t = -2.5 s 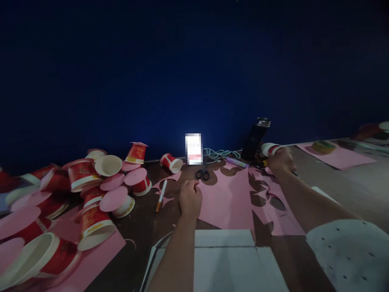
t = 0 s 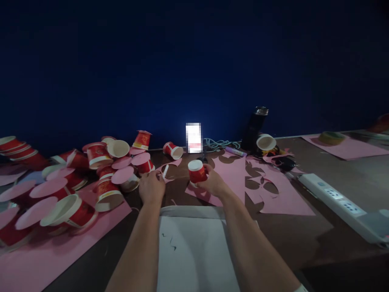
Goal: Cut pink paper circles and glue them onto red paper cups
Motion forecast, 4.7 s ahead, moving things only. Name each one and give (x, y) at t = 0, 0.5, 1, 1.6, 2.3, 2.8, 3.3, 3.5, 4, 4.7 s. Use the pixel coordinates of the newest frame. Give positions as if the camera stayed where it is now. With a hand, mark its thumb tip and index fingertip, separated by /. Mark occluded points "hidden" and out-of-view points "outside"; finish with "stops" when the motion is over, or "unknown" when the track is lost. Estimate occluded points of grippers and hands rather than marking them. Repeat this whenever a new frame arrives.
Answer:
red paper cup: (197, 172) (199, 179) (199, 180) stops
white marker with orange end: (165, 173) (165, 173) (165, 174) (168, 157) (211, 160) (207, 160) (215, 158) (242, 160) (236, 161) (230, 160)
orange marker cap: hidden hidden hidden (165, 172) (192, 168) (189, 172) (179, 168) (176, 167) (180, 166) hidden
left hand: (160, 175)/(160, 173) (163, 179)/(162, 176) (163, 180)/(161, 179) (167, 169)/(165, 167) (186, 173)/(188, 167) (189, 176)/(188, 177) (189, 176)/(187, 178) (175, 171)/(173, 174) (180, 173)/(180, 161) (200, 186)/(202, 171)
right hand: (195, 183)/(200, 166) (196, 192)/(196, 171) (197, 191)/(196, 179) (206, 160)/(209, 153) (208, 158)/(205, 163) (203, 163)/(202, 170) (217, 156)/(214, 164) (244, 153)/(237, 164) (232, 155)/(232, 163) (225, 157)/(224, 161)

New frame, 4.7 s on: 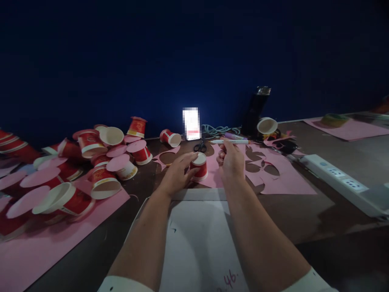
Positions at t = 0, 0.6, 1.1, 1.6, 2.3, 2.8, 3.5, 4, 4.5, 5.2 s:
white marker with orange end: (230, 142) (233, 146) (223, 154) (207, 177) (202, 179) (209, 174) (216, 168) (220, 162) (220, 157) (214, 148)
right hand: (224, 137)/(224, 142) (227, 140)/(224, 149) (213, 158)/(212, 163) (201, 181)/(195, 177) (197, 182)/(192, 178) unknown

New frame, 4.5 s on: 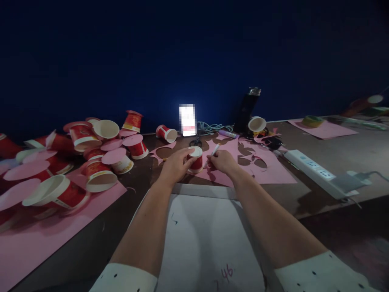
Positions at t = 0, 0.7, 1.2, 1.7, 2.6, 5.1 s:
white marker with orange end: (215, 151) (210, 143) (205, 141) (200, 141) (198, 141) hidden
right hand: (207, 156)/(208, 163) (202, 149)/(205, 153) (196, 148)/(199, 150) (191, 148)/(197, 151) (190, 148)/(196, 148) unknown

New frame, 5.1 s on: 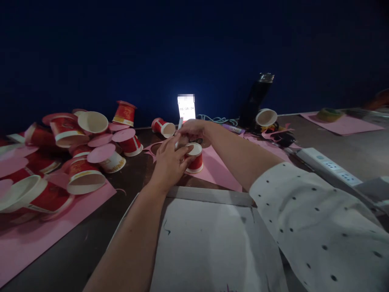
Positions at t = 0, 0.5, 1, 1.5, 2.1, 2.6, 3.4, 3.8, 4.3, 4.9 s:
red paper cup: (194, 158) (196, 159) (195, 158) (163, 150) (159, 151) stops
white marker with orange end: hidden (228, 143) (216, 149) (213, 144) (204, 151) (200, 154) (197, 156) (195, 159) (194, 160) (212, 143)
left hand: (193, 157)/(192, 148) (194, 158)/(193, 147) (198, 159)/(194, 148) (168, 149)/(155, 138) (174, 158)/(176, 161) (175, 172)/(178, 177) (174, 173)/(176, 177) (174, 172)/(175, 175) (174, 172)/(176, 175) (178, 172)/(176, 175)

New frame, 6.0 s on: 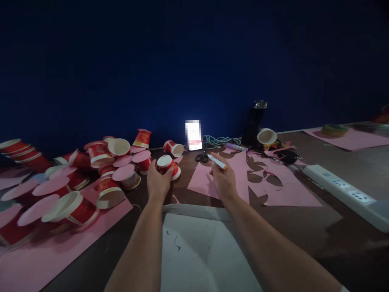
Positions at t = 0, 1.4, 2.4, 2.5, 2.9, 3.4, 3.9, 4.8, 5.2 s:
red paper cup: (168, 167) (176, 171) (202, 153) (201, 155) (193, 158) (190, 156) (198, 160) (194, 159) (194, 161)
white marker with orange end: (217, 161) (214, 162) (218, 166) (218, 167) (213, 170) (216, 164) (216, 163) (216, 165) (213, 166)
left hand: (171, 167)/(156, 159) (176, 165)/(170, 164) (185, 163)/(186, 166) (186, 163)/(192, 170) (184, 167)/(184, 166) (192, 168)/(193, 167) (198, 171)/(200, 170) (185, 170)/(187, 169) (185, 171)/(186, 170)
right hand: (213, 161)/(211, 153) (210, 160)/(205, 159) (209, 164)/(213, 162) (208, 165)/(211, 162) (205, 166)/(208, 165) (206, 161)/(213, 157) (206, 160)/(214, 156) (209, 160)/(212, 157) (204, 162)/(209, 158)

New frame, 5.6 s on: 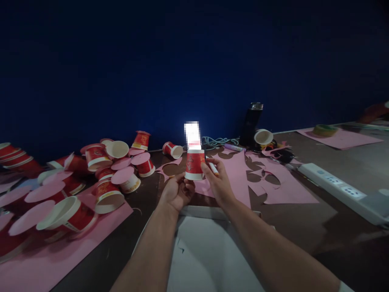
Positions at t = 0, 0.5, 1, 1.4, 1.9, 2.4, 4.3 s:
red paper cup: (195, 165) (197, 161) (192, 159) (189, 159) stops
right hand: (204, 164)/(208, 160) (206, 162)/(210, 158) (211, 160)/(215, 156) (210, 169)/(207, 160) (202, 174)/(199, 167) stops

